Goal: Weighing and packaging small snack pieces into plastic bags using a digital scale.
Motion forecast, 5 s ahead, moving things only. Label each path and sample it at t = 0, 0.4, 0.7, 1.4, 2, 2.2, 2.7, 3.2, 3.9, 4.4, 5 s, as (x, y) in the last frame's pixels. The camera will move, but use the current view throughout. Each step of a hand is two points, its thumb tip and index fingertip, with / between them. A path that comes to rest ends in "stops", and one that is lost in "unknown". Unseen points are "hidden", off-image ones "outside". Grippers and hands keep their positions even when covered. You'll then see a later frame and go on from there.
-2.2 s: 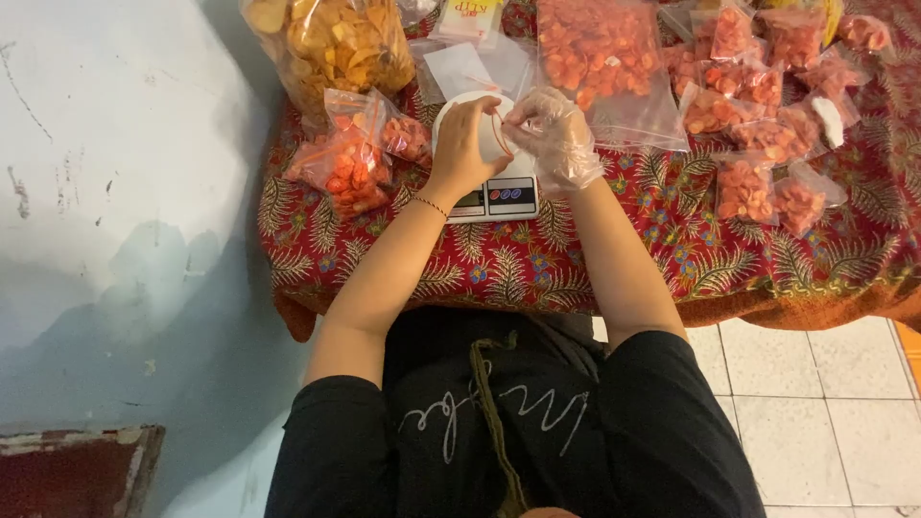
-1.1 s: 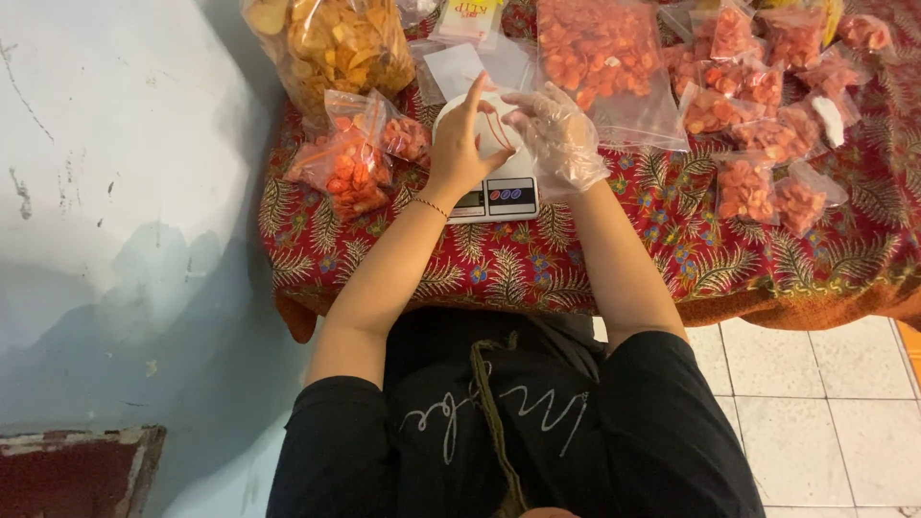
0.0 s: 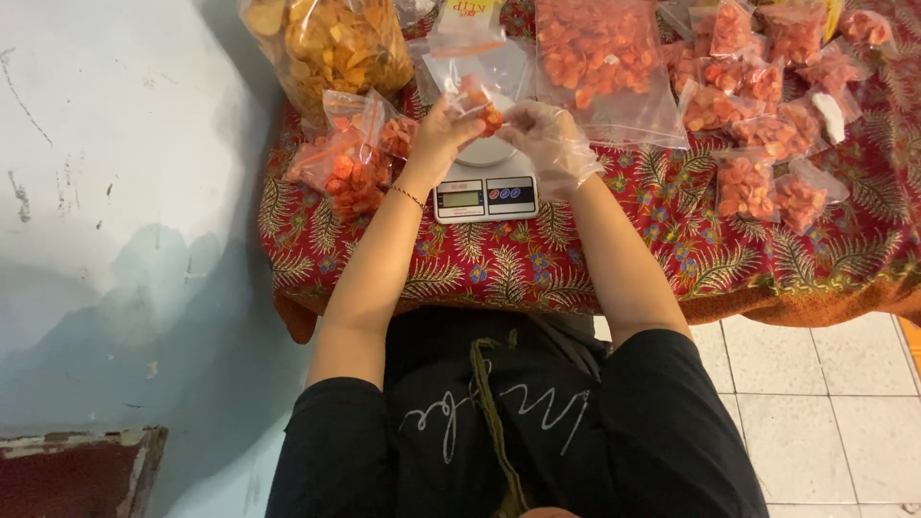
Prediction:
small clear zip bag: (471, 86) (460, 96) (469, 85) (449, 92) (445, 82) (447, 87) (455, 106) (473, 124) (475, 135) stops
left hand: (483, 124)/(475, 87) (494, 132)/(485, 118) (487, 119)/(483, 113) (478, 112)/(473, 98) (467, 104)/(472, 111) (458, 103)/(451, 79) (454, 117)/(455, 85) (493, 153)/(471, 125) (502, 166)/(477, 102) (502, 171)/(480, 109) (502, 170)/(484, 114)
right hand: (497, 134)/(498, 127) (495, 120)/(505, 121) (502, 120)/(508, 121) (531, 137)/(529, 152) (598, 117)/(588, 118) (617, 134)/(592, 90) (585, 139)/(589, 87) (571, 115)/(576, 111) (576, 131)/(575, 103) (584, 145)/(576, 110) (578, 144)/(580, 113)

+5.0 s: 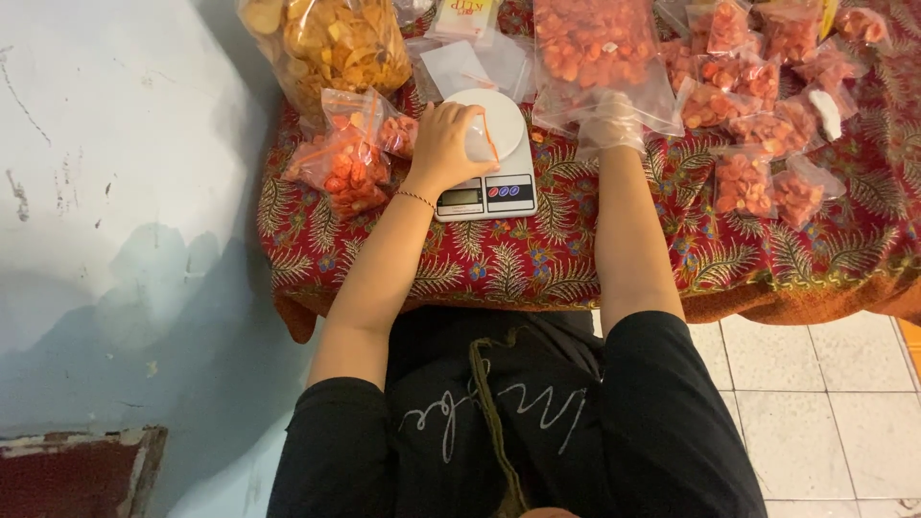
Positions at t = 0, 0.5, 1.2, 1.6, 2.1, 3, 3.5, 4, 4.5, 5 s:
handful of red snack pieces: hidden hidden hidden hidden (526, 137) (509, 133) (506, 130) (532, 105) (512, 111) (499, 122)
left hand: (499, 169)/(481, 113) (501, 172)/(480, 101) (501, 168)/(480, 97) (499, 163)/(476, 106) (503, 173)/(481, 94) (503, 172)/(493, 105) (509, 193)/(502, 113) (491, 139)/(489, 132) (484, 127)/(493, 121) (486, 131)/(492, 123)
right hand: (575, 143)/(577, 111) (576, 149)/(576, 110) (577, 136)/(571, 110) (597, 101)/(594, 108) (581, 158)/(525, 155) (504, 133)/(511, 127) (499, 130)/(504, 126) (536, 98)/(536, 104) (511, 113)/(513, 107) (496, 125)/(501, 112)

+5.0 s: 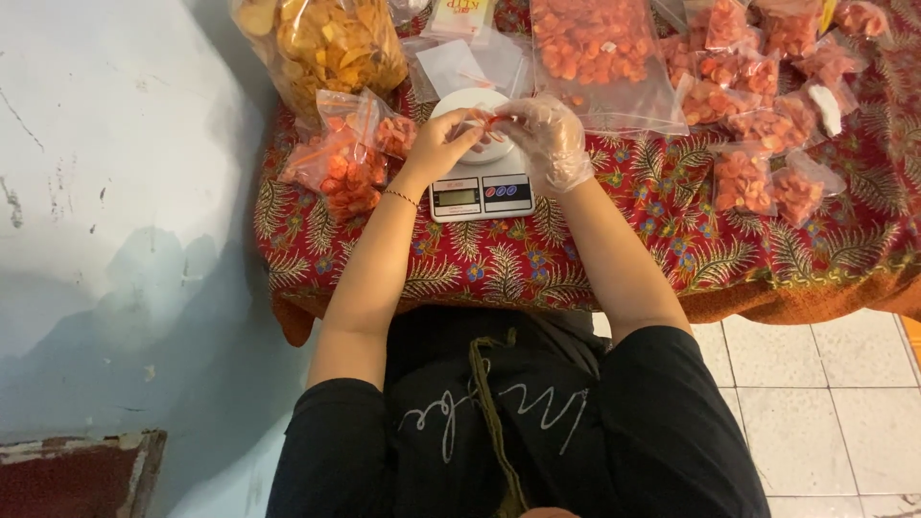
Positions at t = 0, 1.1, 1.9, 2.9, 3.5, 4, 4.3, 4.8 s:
small clear zip bag: (484, 135) (476, 125) (472, 109) (466, 137) stops
left hand: (483, 130)/(489, 122) (487, 134)/(489, 103) (445, 98)/(433, 79) (491, 171)/(481, 111) stops
right hand: (493, 124)/(498, 111) (486, 120)/(487, 111) (505, 112)/(513, 112) (493, 137)/(497, 137) (587, 118)/(582, 115) (583, 109)/(591, 60) (573, 137)/(605, 62) (582, 110)/(571, 62)

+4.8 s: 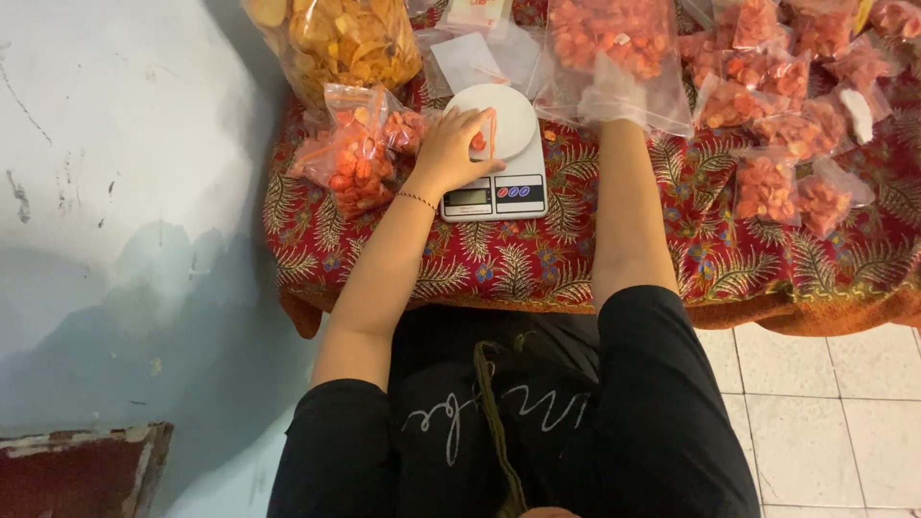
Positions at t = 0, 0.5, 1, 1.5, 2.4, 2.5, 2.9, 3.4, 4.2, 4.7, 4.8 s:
handful of red snack pieces: hidden hidden hidden hidden hidden hidden (586, 119) (529, 124) (509, 127) (495, 141) (498, 140)
right hand: (602, 110)/(592, 60) (577, 112)/(570, 98) (573, 116)/(571, 109) (579, 129)/(571, 113) (584, 100)/(584, 87) (583, 111)/(582, 99) (582, 126)/(576, 121) (531, 126)/(528, 117) (511, 128)/(516, 89) (497, 139)/(496, 84) (500, 131)/(493, 79)

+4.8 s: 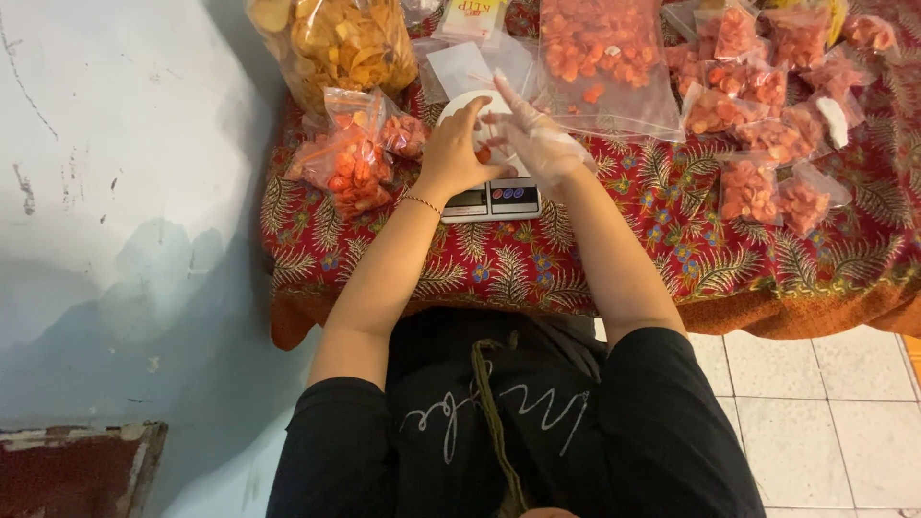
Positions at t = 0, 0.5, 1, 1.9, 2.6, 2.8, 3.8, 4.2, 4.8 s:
small clear zip bag: (485, 142) (494, 129) (470, 91) (474, 95) (482, 106) (486, 100) (483, 94) (453, 86) (445, 91)
left hand: (514, 169)/(489, 101) (481, 134)/(489, 115) (479, 116)/(463, 75) (482, 119)/(487, 113) (489, 129)/(485, 115) (496, 130)/(489, 118) (487, 126)/(480, 116) (469, 115)/(462, 89) (461, 113)/(459, 82)
right hand: (493, 130)/(486, 81) (542, 61)/(537, 47) (507, 117)/(510, 115) (502, 120)/(495, 89) (494, 124)/(496, 115) (494, 122)/(499, 112) (496, 121)/(502, 110) (571, 156)/(577, 157) (613, 145)/(613, 138)

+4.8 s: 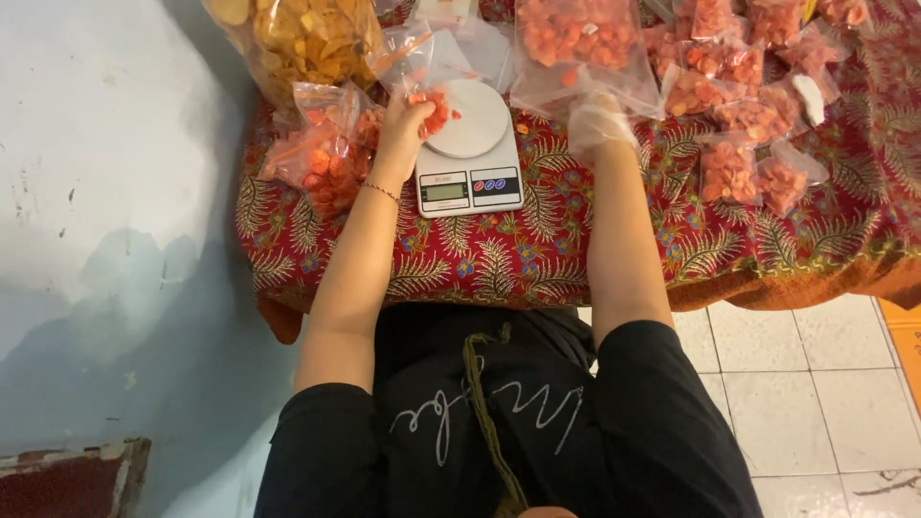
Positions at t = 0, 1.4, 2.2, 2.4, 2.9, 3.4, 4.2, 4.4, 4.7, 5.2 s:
small clear zip bag: (419, 83) (436, 87) (473, 152) (473, 150) (474, 140) (471, 135) (480, 116) (459, 84) (437, 77) (419, 75)
handful of red snack pieces: hidden (574, 106) (525, 115) (513, 122) (513, 111) (499, 123) (497, 133) (472, 93) hidden hidden
left hand: (436, 105)/(433, 73) (454, 117)/(450, 90) (456, 171)/(488, 132) (458, 169)/(488, 132) (464, 163)/(487, 125) (466, 160)/(483, 119) (472, 157)/(473, 132) (460, 133)/(461, 98) (457, 129)/(452, 91) (444, 112)/(437, 80)
right hand: (593, 133)/(592, 126) (578, 117)/(575, 125) (525, 117)/(519, 114) (515, 124)/(508, 124) (524, 108)/(532, 106) (510, 120)/(517, 115) (524, 98)/(527, 91) (563, 99)/(561, 96) (556, 143)/(556, 141) (584, 107)/(567, 92)

